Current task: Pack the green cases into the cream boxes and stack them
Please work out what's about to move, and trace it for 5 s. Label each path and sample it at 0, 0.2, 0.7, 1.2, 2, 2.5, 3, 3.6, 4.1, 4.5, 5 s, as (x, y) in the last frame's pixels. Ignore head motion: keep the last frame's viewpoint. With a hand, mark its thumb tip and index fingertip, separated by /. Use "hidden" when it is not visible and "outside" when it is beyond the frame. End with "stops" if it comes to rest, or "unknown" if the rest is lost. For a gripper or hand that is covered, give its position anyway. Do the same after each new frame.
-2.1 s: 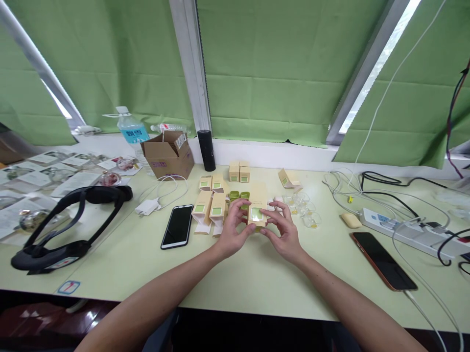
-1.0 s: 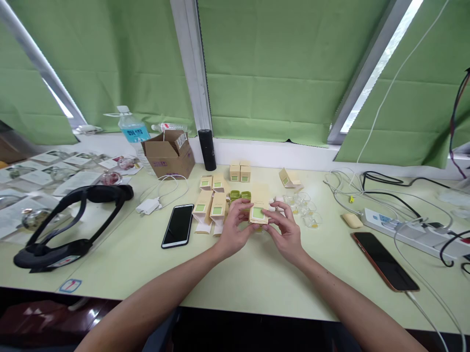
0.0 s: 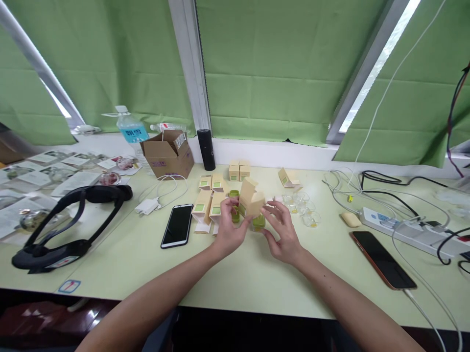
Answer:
cream box with green label: (252, 201) (239, 196) (252, 208) (265, 228) (258, 233) (258, 231) (259, 228) (259, 226) (258, 227) (259, 227) (259, 231)
green case with clear lid: (258, 222) (258, 222) (280, 202) (285, 200) (266, 217) (261, 222) (259, 225) (259, 227) hidden hidden hidden
left hand: (250, 215)/(238, 203) (241, 207)/(227, 195) (251, 218)/(243, 198) (255, 234)/(257, 210) (251, 226)/(259, 211) (250, 227)/(256, 207) (251, 227)/(257, 207) (251, 227)/(256, 207) (255, 223)/(252, 210) (254, 224)/(256, 220) (253, 229)/(255, 225)
right hand: (265, 228)/(261, 210) (260, 227)/(261, 203) (279, 209)/(285, 195) (287, 207)/(298, 195) (268, 227)/(272, 211) (264, 230)/(260, 217) (264, 224)/(260, 226) (268, 219)/(264, 217) (264, 223)/(266, 209) (265, 224)/(263, 217) (266, 225)/(265, 227)

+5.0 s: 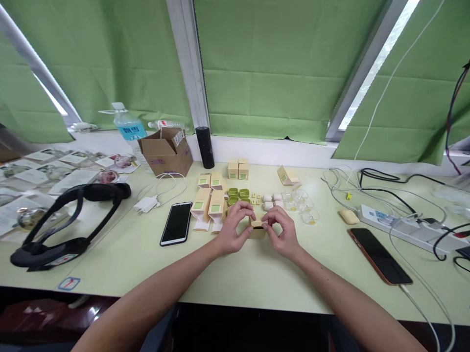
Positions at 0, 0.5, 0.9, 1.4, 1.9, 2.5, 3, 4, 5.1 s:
cream box with green label: (258, 229) (257, 228) (257, 228) (256, 228) (255, 226) (253, 226) (251, 224) (260, 171) (252, 166)
left hand: (251, 226)/(254, 222) (251, 228)/(253, 226) (251, 229)/(253, 228) (247, 223)/(255, 231) (242, 221)/(252, 219) (238, 218)/(248, 213) (237, 215)/(246, 213) (241, 220)/(251, 219) (251, 235)/(261, 235)
right hand: (264, 222)/(263, 224) (265, 225)/(264, 229) (265, 226)/(264, 231) (266, 224)/(267, 236) (270, 219)/(266, 221) (263, 226)/(263, 219) (256, 232)/(257, 224) (265, 176)/(262, 168) (266, 198)/(263, 198)

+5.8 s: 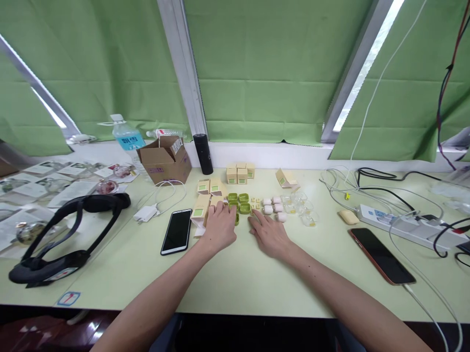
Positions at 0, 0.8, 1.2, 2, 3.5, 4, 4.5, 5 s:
green case base: (235, 219) (240, 207) (245, 210) (257, 220) (259, 225) (260, 226) (260, 223) (258, 221)
small pale yellow insert: hidden (255, 220) (260, 225) (266, 221) (263, 225) hidden hidden hidden
left hand: (229, 228)/(235, 216) (242, 214)/(237, 202) (250, 217)/(245, 203) (254, 223)/(259, 210) (260, 231)/(263, 217) (261, 232)/(263, 218) (261, 229)/(261, 214) (262, 229)/(251, 215)
right hand: (254, 229)/(251, 222) (263, 229)/(255, 223) (265, 222)/(259, 225) (271, 223)/(265, 220) (266, 225)/(260, 226) (265, 225)/(260, 229) (266, 224)/(259, 224) (260, 227)/(260, 211)

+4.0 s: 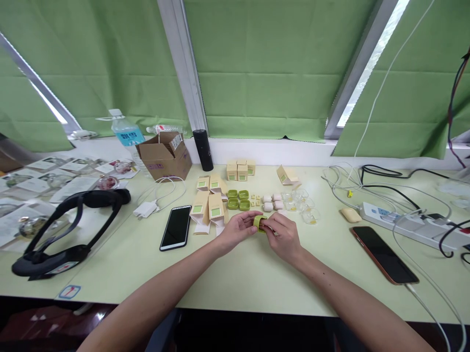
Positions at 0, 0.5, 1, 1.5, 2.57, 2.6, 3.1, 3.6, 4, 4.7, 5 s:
left hand: (260, 229)/(263, 216) (260, 226)/(261, 211) (262, 227)/(251, 212) (257, 218)/(252, 219) (255, 220)/(261, 215) (254, 220)/(261, 215) (253, 221)/(261, 215) stops
right hand: (265, 222)/(259, 226) (266, 221)/(258, 221) (260, 224)/(260, 209) (259, 226)/(260, 213) (261, 225)/(259, 211) (261, 225)/(259, 211) (262, 225)/(255, 219) (261, 226)/(255, 222) (262, 226)/(255, 224) (262, 227)/(254, 224) (262, 227)/(254, 220)

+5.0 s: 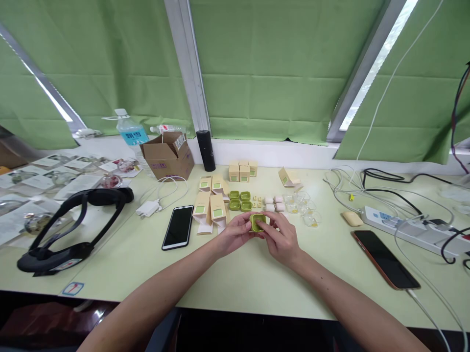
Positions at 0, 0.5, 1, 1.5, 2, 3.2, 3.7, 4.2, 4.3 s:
green case base: (258, 223) (257, 221) (247, 209) (249, 210) (251, 210) (257, 221) (252, 216) (255, 221) (255, 221)
pale pink roller: hidden hidden (283, 215) (282, 215) (269, 209) (264, 219) (259, 219) (258, 224) (258, 224)
left hand: (255, 225)/(264, 216) (253, 224)/(262, 214) (243, 210)/(249, 207) (244, 210)/(250, 207) (249, 213)/(251, 203) (260, 230)/(260, 208) (259, 225)/(258, 206) (262, 227)/(265, 213) (262, 226)/(264, 212)
right hand: (264, 229)/(255, 222) (263, 228)/(255, 225) (286, 212)/(285, 209) (290, 219)/(284, 216) (270, 212)/(271, 207) (262, 221)/(260, 216) (258, 231)/(262, 214) (261, 230)/(257, 218) (261, 229)/(258, 218)

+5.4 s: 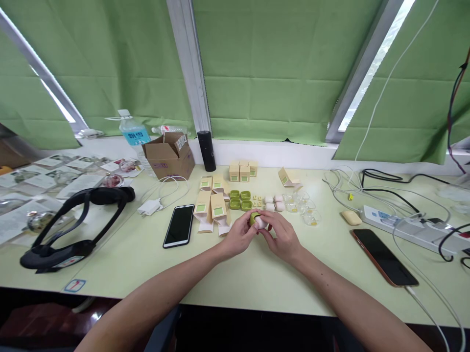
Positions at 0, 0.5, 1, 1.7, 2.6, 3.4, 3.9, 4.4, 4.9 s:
green case base: (255, 220) (255, 222) (255, 221) (256, 221) (257, 220) (258, 221) (257, 221) (248, 213) (248, 212)
pale pink roller: (259, 222) (260, 223) (259, 221) (259, 221) (259, 218) (259, 220) (258, 219) (250, 210) (250, 210)
left hand: (262, 222)/(266, 214) (264, 233)/(267, 215) (260, 224)/(260, 214) (264, 223)/(262, 221) (263, 228)/(265, 220) (265, 232)/(263, 221) (255, 217)/(262, 212) (246, 210)/(249, 204) (246, 211)/(250, 203)
right hand: (261, 228)/(257, 217) (261, 227)/(258, 212) (261, 228)/(256, 212) (261, 226)/(258, 215) (262, 225)/(258, 213) (263, 226)/(258, 213) (261, 225)/(258, 209) (292, 217)/(289, 217) (309, 225)/(306, 229)

